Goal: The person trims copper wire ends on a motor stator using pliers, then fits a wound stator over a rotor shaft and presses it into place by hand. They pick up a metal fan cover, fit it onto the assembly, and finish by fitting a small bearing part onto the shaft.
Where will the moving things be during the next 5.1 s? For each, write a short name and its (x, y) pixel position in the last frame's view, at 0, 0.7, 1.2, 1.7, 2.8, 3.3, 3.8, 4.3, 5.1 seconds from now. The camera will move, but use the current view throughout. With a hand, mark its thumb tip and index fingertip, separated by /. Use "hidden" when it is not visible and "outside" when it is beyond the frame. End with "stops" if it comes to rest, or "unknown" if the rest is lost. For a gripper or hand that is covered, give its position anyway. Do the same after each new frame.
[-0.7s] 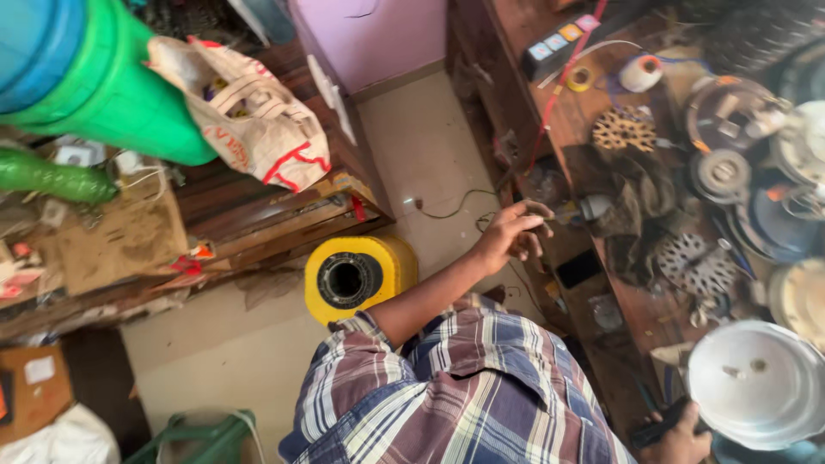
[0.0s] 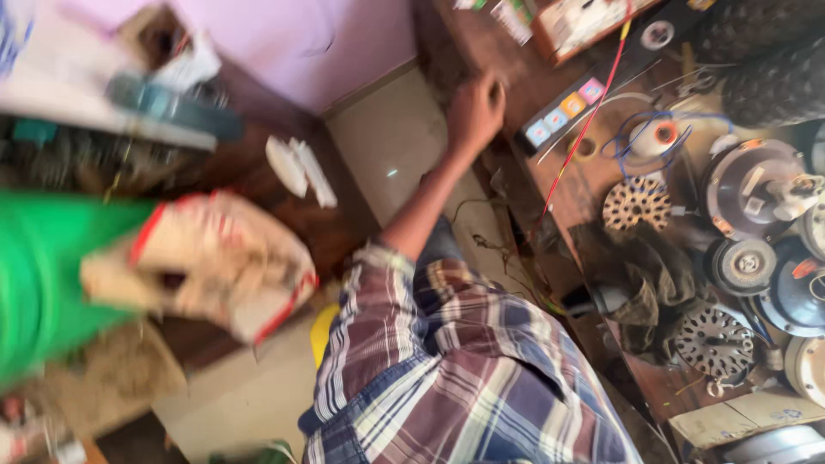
aluminium pressure cooker lid with black handle: (773, 443) (776, 463) stops
small round metal bearing part: hidden hidden (578, 327) (606, 396) outside outside outside outside outside
left hand: (507, 80)/(500, 77) outside (569, 334)/(585, 317) (598, 403)/(622, 398) outside outside outside outside outside

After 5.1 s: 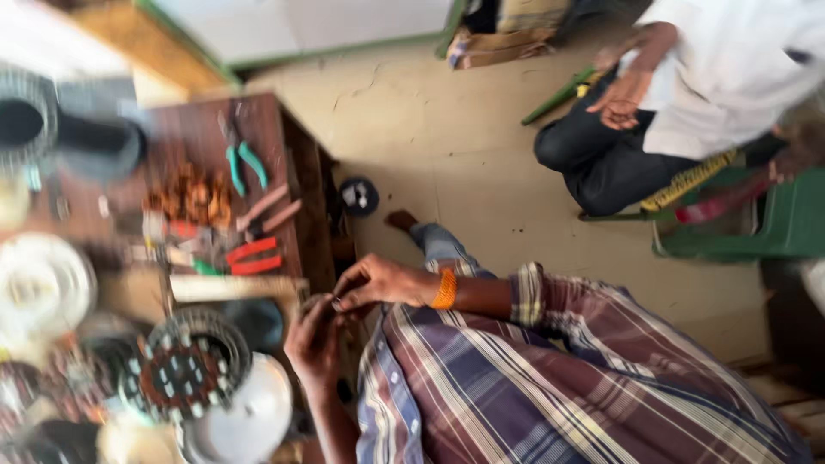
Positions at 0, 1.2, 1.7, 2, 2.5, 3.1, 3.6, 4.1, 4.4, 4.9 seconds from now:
small round metal bearing part: (334, 300) (309, 295) (298, 315) (307, 320) (326, 314) (314, 320) (299, 334) (283, 336) (272, 339) (261, 350)
left hand: (343, 311)/(331, 295) (315, 304)/(291, 300) (306, 320)/(293, 308) (314, 327)/(290, 326) (336, 322)/(303, 327) (324, 322)/(297, 327) (311, 335)/(302, 325) (286, 353)/(268, 356) (271, 354)/(257, 357) (272, 365)/(235, 377)
right hand: (346, 303)/(339, 300) (313, 293)/(303, 281) (303, 321)/(289, 318) (315, 315)/(305, 306) (328, 305)/(322, 302) (317, 312)/(312, 310) (297, 342)/(282, 340) (284, 317)/(284, 319) (277, 318)/(275, 321) (261, 328)/(261, 333)

